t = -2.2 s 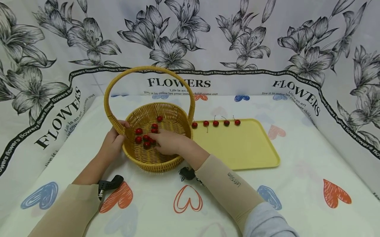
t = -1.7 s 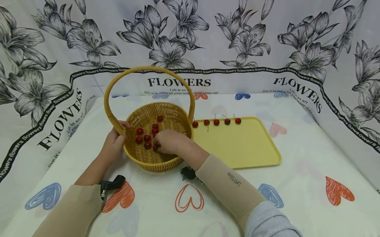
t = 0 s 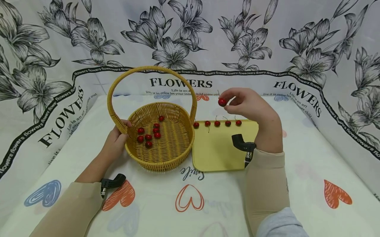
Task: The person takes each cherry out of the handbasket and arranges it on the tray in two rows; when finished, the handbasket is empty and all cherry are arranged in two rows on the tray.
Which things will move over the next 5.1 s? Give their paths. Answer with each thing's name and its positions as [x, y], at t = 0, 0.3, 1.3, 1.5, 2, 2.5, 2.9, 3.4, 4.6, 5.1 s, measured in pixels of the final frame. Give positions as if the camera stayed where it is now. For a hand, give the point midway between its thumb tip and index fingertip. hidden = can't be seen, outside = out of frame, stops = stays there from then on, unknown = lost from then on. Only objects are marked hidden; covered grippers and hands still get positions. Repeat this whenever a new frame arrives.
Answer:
red cherry: [222, 102] [236, 102] [247, 122] stops
right hand: [219, 104] [234, 104] [243, 124] [244, 124] [243, 113] [233, 100] [210, 100] [173, 121] [147, 151] [150, 145]

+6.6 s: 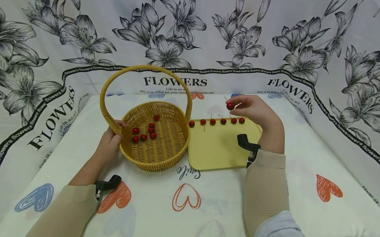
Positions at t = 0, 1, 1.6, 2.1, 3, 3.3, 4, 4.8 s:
red cherry: [230, 106] [252, 116] [251, 121] stops
right hand: [226, 108] [248, 116] [248, 120] [244, 104] [198, 100] [183, 107] [153, 126] [147, 136]

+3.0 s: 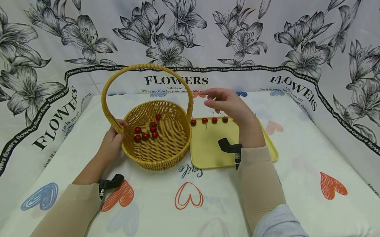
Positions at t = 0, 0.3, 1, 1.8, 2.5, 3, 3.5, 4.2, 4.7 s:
red cherry: [155, 134] [155, 134] [155, 134] [154, 135] [154, 134] [171, 126] [194, 121] [194, 130] [194, 130]
right hand: [199, 98] [183, 106] [154, 126] [149, 135] [149, 137] [166, 127] [191, 118] [190, 130] [190, 131]

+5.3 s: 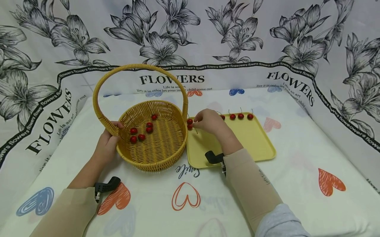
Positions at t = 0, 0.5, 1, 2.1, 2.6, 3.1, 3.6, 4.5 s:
red cherry: [141, 138] [141, 138] [141, 138] [141, 138] [143, 138] [162, 131] [192, 122] [203, 129]
right hand: [190, 124] [188, 111] [166, 121] [136, 138] [137, 143] [153, 132] [184, 124] [196, 130]

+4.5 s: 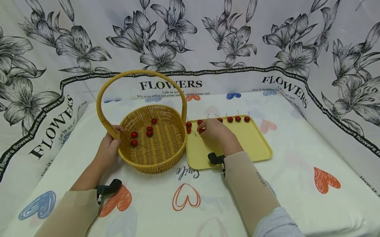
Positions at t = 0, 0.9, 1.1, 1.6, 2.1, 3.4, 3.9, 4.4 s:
red cherry: [134, 143] [134, 143] [134, 143] [134, 143] [134, 143] hidden [144, 135] [178, 122]
right hand: [195, 133] [196, 122] [195, 118] [179, 118] [149, 134] [131, 145] [139, 137] [172, 126]

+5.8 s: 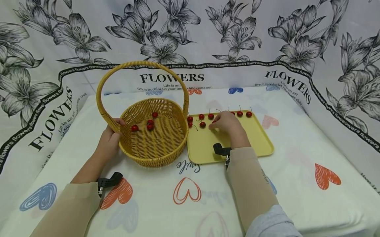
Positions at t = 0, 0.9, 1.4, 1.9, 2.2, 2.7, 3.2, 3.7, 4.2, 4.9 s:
right hand: [208, 127] [209, 124] [209, 122] [211, 120] [211, 114] [200, 104] [166, 120] [149, 129] [143, 127] [146, 135]

